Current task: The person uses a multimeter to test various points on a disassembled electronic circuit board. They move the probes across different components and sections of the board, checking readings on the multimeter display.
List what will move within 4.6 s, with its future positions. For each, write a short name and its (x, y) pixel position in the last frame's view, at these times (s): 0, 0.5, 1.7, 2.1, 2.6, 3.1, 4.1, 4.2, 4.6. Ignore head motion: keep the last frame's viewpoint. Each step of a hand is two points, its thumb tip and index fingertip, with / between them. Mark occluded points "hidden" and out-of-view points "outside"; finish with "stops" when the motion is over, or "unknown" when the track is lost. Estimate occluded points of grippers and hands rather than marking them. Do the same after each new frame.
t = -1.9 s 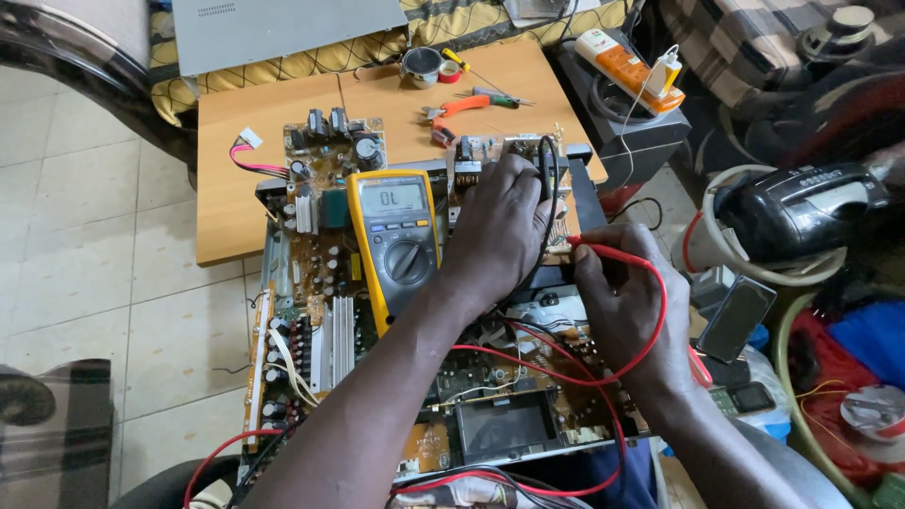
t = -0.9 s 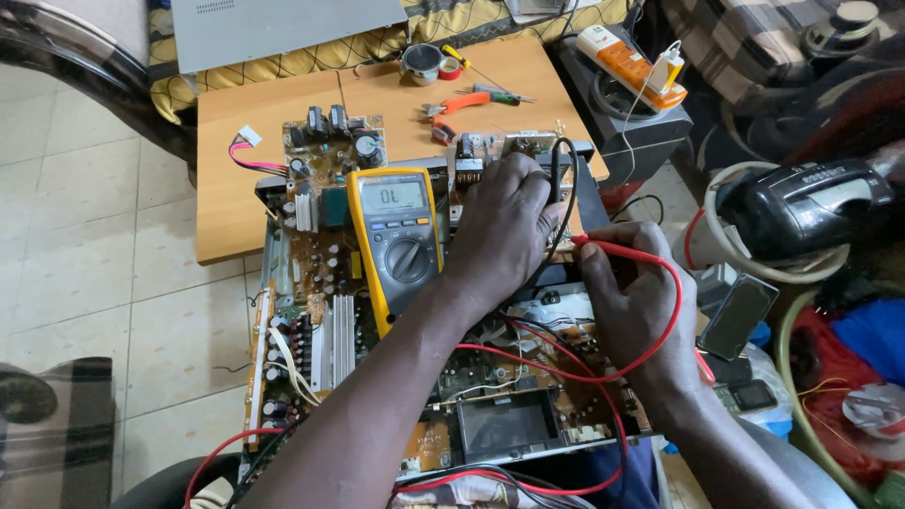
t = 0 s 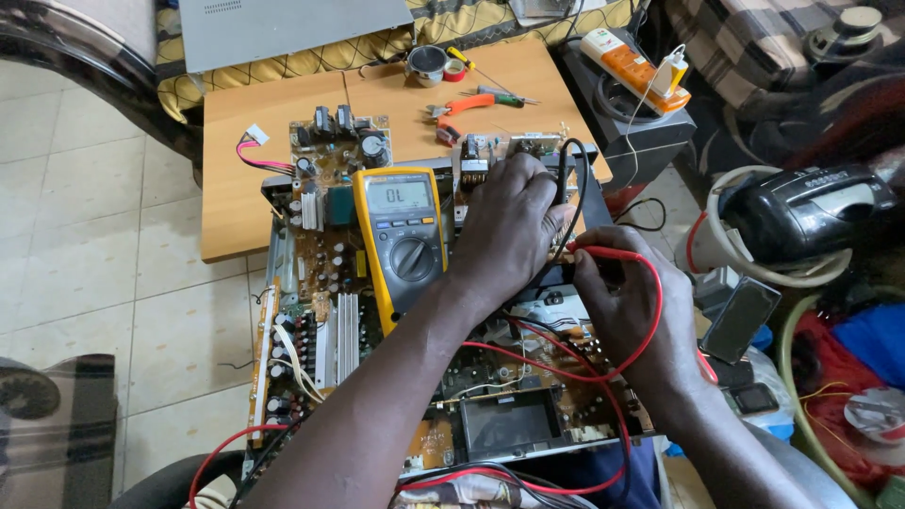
right hand: (580, 253)/(584, 238) (582, 255)/(586, 237) (583, 252)/(594, 233) (573, 255)/(578, 237) (587, 250)/(594, 233) (590, 248)/(596, 233) (604, 244)/(600, 237) stops

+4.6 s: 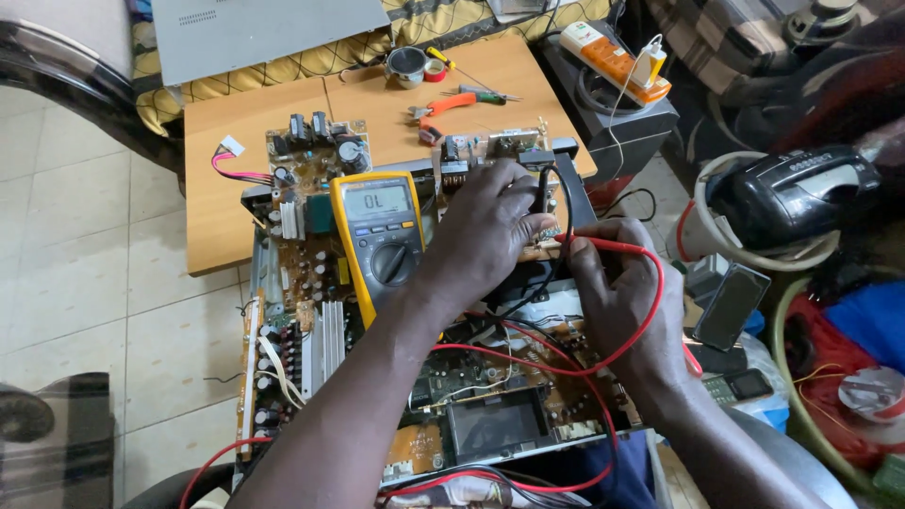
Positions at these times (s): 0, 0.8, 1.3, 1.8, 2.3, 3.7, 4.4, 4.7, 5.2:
black multimeter probe: (542, 197) (542, 186) (540, 187) (541, 187) (541, 186) (539, 187) (536, 183) (531, 179) (530, 179)

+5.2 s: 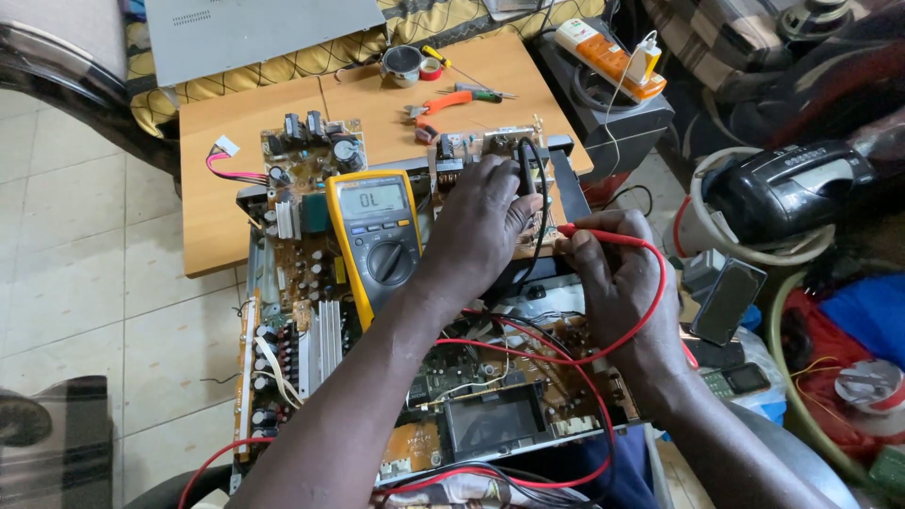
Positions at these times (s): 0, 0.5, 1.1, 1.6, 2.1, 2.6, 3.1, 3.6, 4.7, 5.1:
black multimeter probe: (525, 175) (522, 174) (521, 175) (512, 166) (513, 166) (513, 167) (513, 167) (513, 167) (506, 166) (506, 187)
left hand: (541, 194)/(521, 186) (538, 194)/(520, 188) (537, 193)/(519, 185) (525, 182)/(517, 178) (525, 186)/(515, 173) (524, 187)/(515, 175) (526, 187)/(514, 174) (524, 186)/(513, 175) (530, 184)/(521, 179) (525, 213)/(532, 188)
right hand: (580, 233)/(579, 219) (589, 231)/(588, 220) (583, 233)/(580, 217) (574, 231)/(574, 217) (563, 234)/(561, 218) (562, 237)/(558, 219) (561, 237)/(556, 217) (560, 235)/(555, 215) (562, 233)/(558, 221) (588, 230)/(572, 225)

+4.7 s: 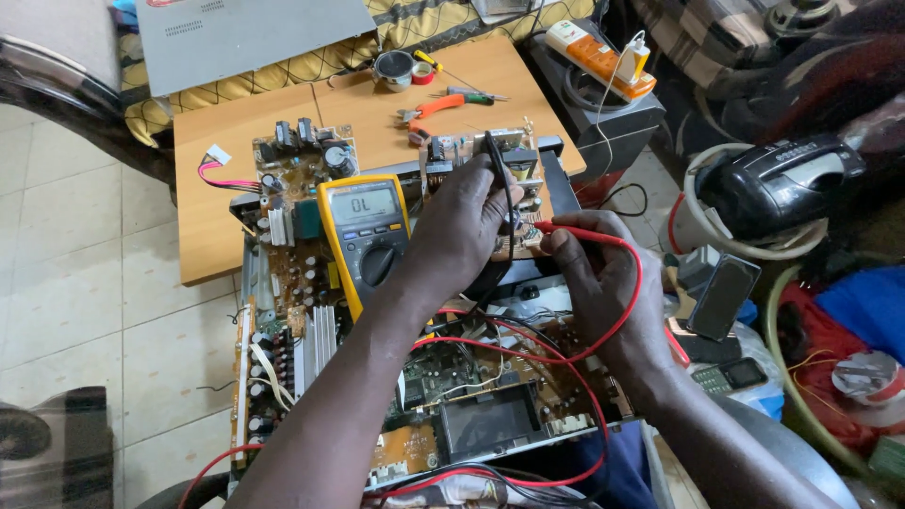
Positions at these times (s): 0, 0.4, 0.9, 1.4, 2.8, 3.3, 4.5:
red multimeter probe: (563, 230) (573, 236) (570, 236) (570, 232) (567, 244) (566, 247) (560, 256)
black multimeter probe: (498, 167) (499, 188) (498, 206) (491, 212) (498, 216) stops
left hand: (522, 184)/(513, 179) (518, 213)/(525, 188) (508, 231)/(515, 214) (513, 232)/(508, 223) (512, 233)/(512, 227) stops
right hand: (555, 232)/(551, 220) (580, 228)/(564, 225) (566, 237)/(562, 224) (571, 226)/(558, 218) (562, 246)/(562, 233) (555, 251)/(562, 231) (548, 258)/(550, 241)

